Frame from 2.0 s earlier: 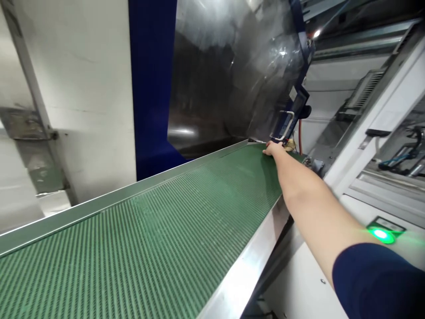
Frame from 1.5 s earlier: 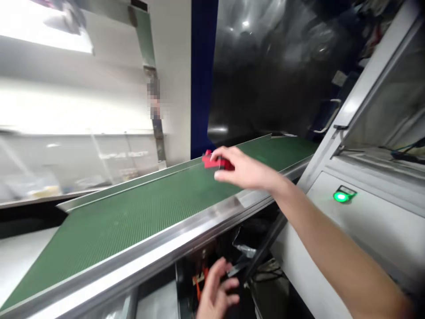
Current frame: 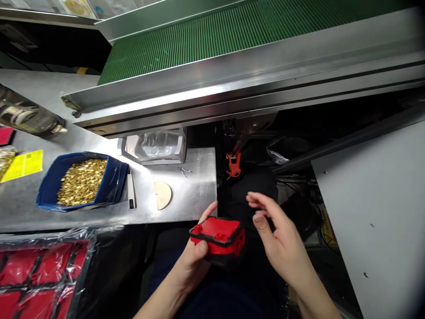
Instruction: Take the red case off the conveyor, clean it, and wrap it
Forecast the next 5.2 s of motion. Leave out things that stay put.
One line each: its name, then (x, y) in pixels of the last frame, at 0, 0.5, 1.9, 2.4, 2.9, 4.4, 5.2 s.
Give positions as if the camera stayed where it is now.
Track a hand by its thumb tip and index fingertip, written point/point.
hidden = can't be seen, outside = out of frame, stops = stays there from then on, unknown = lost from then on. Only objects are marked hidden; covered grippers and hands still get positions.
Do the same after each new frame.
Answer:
red and black plastic case: (218, 238) (218, 235) outside outside outside outside outside
left hand: (206, 241)/(214, 207) (214, 263)/(207, 206) outside/(259, 309) outside/(253, 305) outside/(249, 297) outside/(247, 288) (219, 311)/(241, 286)
right hand: (254, 216)/(250, 196) (231, 239)/(227, 213) (225, 263)/(220, 279) (231, 251)/(231, 276) (234, 248)/(231, 275) (235, 244)/(232, 270) (237, 243)/(233, 264)

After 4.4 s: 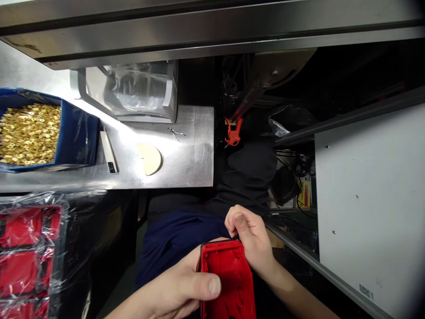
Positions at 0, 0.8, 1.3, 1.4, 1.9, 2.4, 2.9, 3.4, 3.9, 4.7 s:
red and black plastic case: (228, 281) (227, 278) (226, 277) (226, 278) (207, 281) (172, 282) (162, 282) (206, 274) (210, 277) (210, 277)
metal nail clipper: (176, 133) (176, 133) (176, 133) (176, 133) (176, 133) (171, 136) (187, 166) (200, 243) (199, 242) (196, 245)
left hand: (223, 290)/(244, 252) (221, 281)/(240, 252) (219, 278)/(238, 250) (218, 281)/(238, 249) (197, 288)/(228, 252) (145, 283)/(197, 235) (120, 293)/(184, 227) (198, 276)/(212, 215) (208, 269)/(213, 215) (206, 267)/(212, 215)
right hand: (234, 213)/(229, 236) (236, 211)/(229, 230) (236, 211)/(224, 225) (236, 214)/(224, 226) (236, 202)/(224, 218) (173, 141)/(176, 134) (188, 170)/(190, 166) (213, 252)/(207, 242) (211, 252)/(206, 244) (212, 250)/(206, 246)

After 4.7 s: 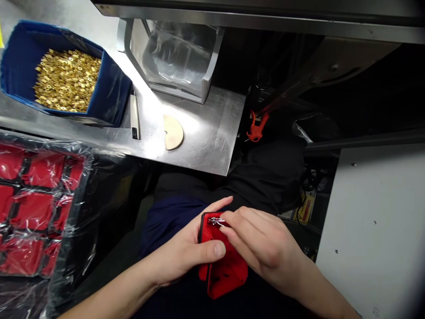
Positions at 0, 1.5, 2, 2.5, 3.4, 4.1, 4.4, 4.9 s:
red and black plastic case: (223, 257) (220, 260) (220, 260) (216, 262) (220, 230) (222, 215) (222, 221) (220, 223)
metal nail clipper: (218, 222) (215, 226) (235, 177) (209, 140) stops
left hand: (226, 245)/(227, 200) (218, 257)/(244, 223) (215, 264)/(234, 214) (220, 289)/(228, 207) (212, 189)/(226, 190) (230, 240)/(238, 212) (222, 206)/(235, 209) (225, 220)/(234, 211)
right hand: (230, 232)/(222, 226) (233, 237)/(222, 225) (235, 184)/(233, 174) (206, 149)/(212, 135) (223, 267)/(218, 258) (223, 242)/(218, 240) (218, 234)/(212, 228) (228, 221)/(229, 243)

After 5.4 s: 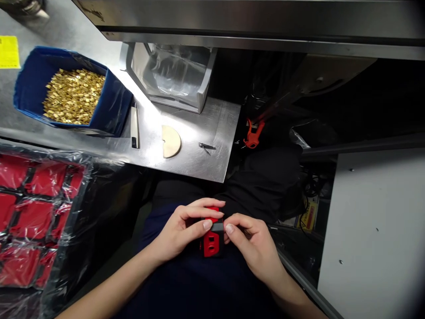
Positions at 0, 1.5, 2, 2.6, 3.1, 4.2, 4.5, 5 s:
red and black plastic case: (212, 233) (215, 233) (215, 232) (213, 228) (207, 211) (219, 207) (219, 202) (207, 228)
left hand: (213, 226)/(223, 217) (215, 237)/(224, 225) (213, 232)/(219, 210) (204, 219)/(216, 211) (200, 190)/(209, 188) (219, 201)/(218, 178) (225, 233)/(207, 177) (160, 194)/(192, 179)
right hand: (225, 224)/(223, 236) (225, 233)/(230, 244) (226, 238)/(228, 231) (232, 230)/(227, 229) (211, 230)/(206, 234) (224, 201)/(220, 216) (238, 198)/(228, 198) (213, 208)/(205, 220)

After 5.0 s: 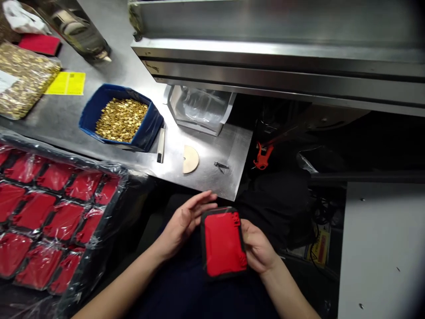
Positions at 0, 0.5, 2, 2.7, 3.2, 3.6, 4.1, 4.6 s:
red and black plastic case: (224, 243) (174, 245) (193, 234) (193, 233) (193, 232) (194, 233) (194, 232) (191, 230)
cream half-round pad: (191, 159) (190, 158) (207, 232) (207, 230) (208, 226) (201, 239) (205, 240) (206, 223)
left hand: (189, 207)/(211, 194) (155, 215)/(184, 209) (191, 207)/(204, 208) stops
right hand: (231, 224)/(221, 235) (184, 166)/(196, 159) (211, 241)/(210, 242) (210, 239)/(209, 238) (208, 237)/(206, 237) (208, 241)/(206, 240) (208, 240)/(208, 239) (207, 232)/(204, 230)

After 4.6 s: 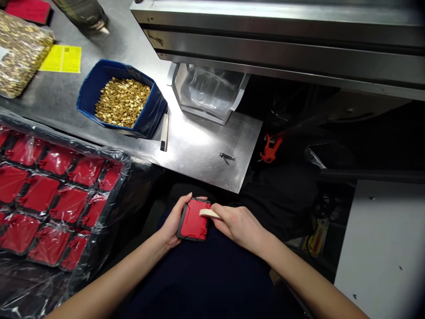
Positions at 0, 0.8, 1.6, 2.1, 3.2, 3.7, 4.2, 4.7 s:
red and black plastic case: (195, 220) (195, 220) (191, 217) (194, 214) (203, 222) (198, 222) (194, 216) (200, 217)
cream half-round pad: (210, 214) (201, 222) (198, 139) stops
orange air blow gun: (270, 149) (270, 149) (270, 149) (268, 152) (253, 231) (250, 223) (269, 181) (263, 150)
left hand: (194, 194)/(206, 200) (194, 194)/(207, 200) (184, 193)/(201, 194) (181, 192)/(197, 189) (211, 245)/(205, 193) (202, 241)/(202, 189) (195, 216)/(199, 185) (198, 208)/(203, 190)
right hand: (211, 223)/(208, 220) (208, 226)/(206, 224) (255, 147)/(251, 144) (272, 156)/(264, 146) (251, 241)/(277, 242) (246, 237)/(268, 234) (271, 180)/(259, 171) (268, 146)/(261, 140)

